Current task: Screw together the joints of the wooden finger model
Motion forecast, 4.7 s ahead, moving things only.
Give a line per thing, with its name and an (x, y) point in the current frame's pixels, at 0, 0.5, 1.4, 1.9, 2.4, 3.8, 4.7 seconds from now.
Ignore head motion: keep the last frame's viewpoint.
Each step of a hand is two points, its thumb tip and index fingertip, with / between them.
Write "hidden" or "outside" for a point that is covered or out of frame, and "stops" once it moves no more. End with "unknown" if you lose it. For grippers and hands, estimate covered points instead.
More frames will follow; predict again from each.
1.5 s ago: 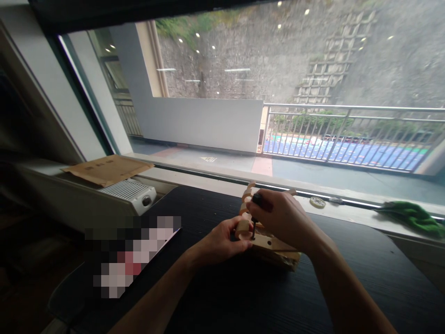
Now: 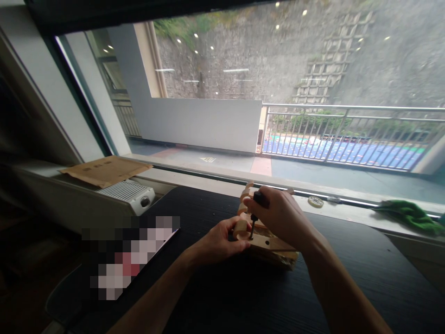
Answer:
right hand: (248, 200)/(262, 210) (248, 200)/(260, 209) (249, 199)/(263, 210) (254, 201)/(245, 200) (252, 207)/(243, 203) (253, 206)/(253, 216) (251, 205)/(255, 209)

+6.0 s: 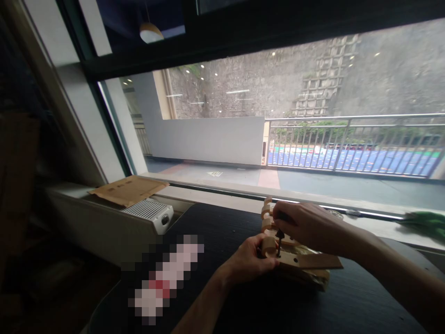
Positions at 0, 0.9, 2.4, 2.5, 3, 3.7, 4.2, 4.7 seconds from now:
right hand: (278, 219)/(278, 223) (278, 216)/(283, 224) (277, 213)/(286, 222) (277, 212)/(288, 221) (276, 218)/(284, 225) (278, 217)/(285, 224) (279, 216)/(285, 222) (280, 213)/(291, 222)

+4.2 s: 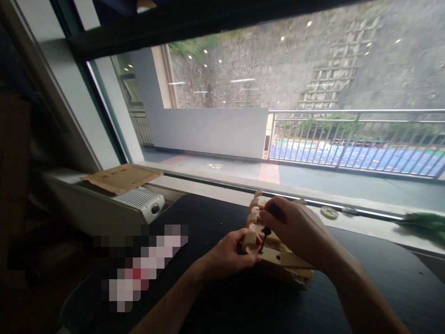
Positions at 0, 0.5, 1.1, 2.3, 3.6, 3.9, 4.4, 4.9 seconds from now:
black-handled screwdriver: (267, 229) (269, 227) (270, 227) (268, 230) (269, 226) (263, 227) (252, 232) (266, 219)
wooden finger model: (277, 250) (277, 250) (277, 250) (277, 251) (277, 250) (275, 251) (279, 241) (277, 254)
left hand: (260, 260)/(261, 247) (260, 261)/(261, 248) (259, 261)/(260, 248) (261, 261)/(260, 247) (260, 261)/(261, 247) (260, 260)/(258, 251) (256, 259)/(252, 254) (260, 262)/(260, 249)
right hand: (264, 212)/(270, 219) (266, 208)/(277, 219) (267, 208)/(275, 218) (267, 213)/(269, 221) (267, 205)/(275, 216) (259, 218)/(266, 230) (252, 227)/(256, 239) (262, 207)/(266, 213)

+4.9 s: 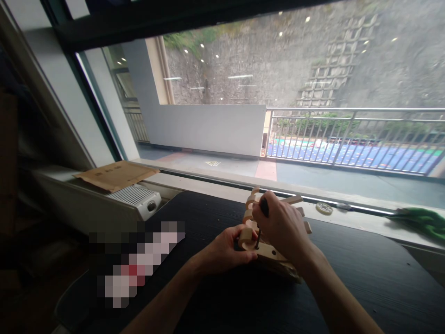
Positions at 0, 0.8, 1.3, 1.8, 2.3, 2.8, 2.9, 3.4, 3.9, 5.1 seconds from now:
black-handled screwdriver: (262, 215) (249, 222) (265, 224) (263, 223) (262, 227) (262, 228) (261, 228) (262, 227) (262, 227) (263, 222)
wooden finger model: (273, 249) (277, 238) (273, 246) stops
right hand: (259, 203)/(262, 209) (248, 216)/(250, 222) (261, 207)/(271, 217) (259, 211)/(269, 220) (259, 213)/(266, 220) (259, 216)/(261, 219) (258, 215)/(263, 221) (258, 212)/(260, 216) (260, 212)/(264, 217) (259, 207)/(272, 218)

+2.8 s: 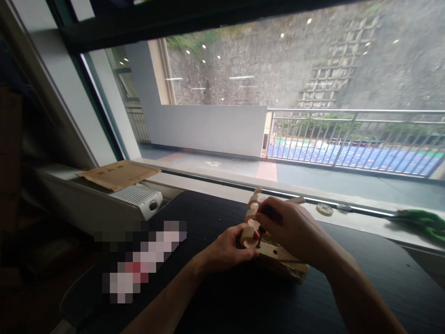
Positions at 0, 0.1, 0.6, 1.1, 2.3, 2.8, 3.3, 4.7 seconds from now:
right hand: (260, 216)/(262, 219) (259, 215)/(264, 220) (259, 212)/(261, 216) (261, 211)/(265, 217) (260, 206)/(273, 217) (258, 214)/(260, 218) (259, 206)/(271, 214) (260, 207)/(274, 217)

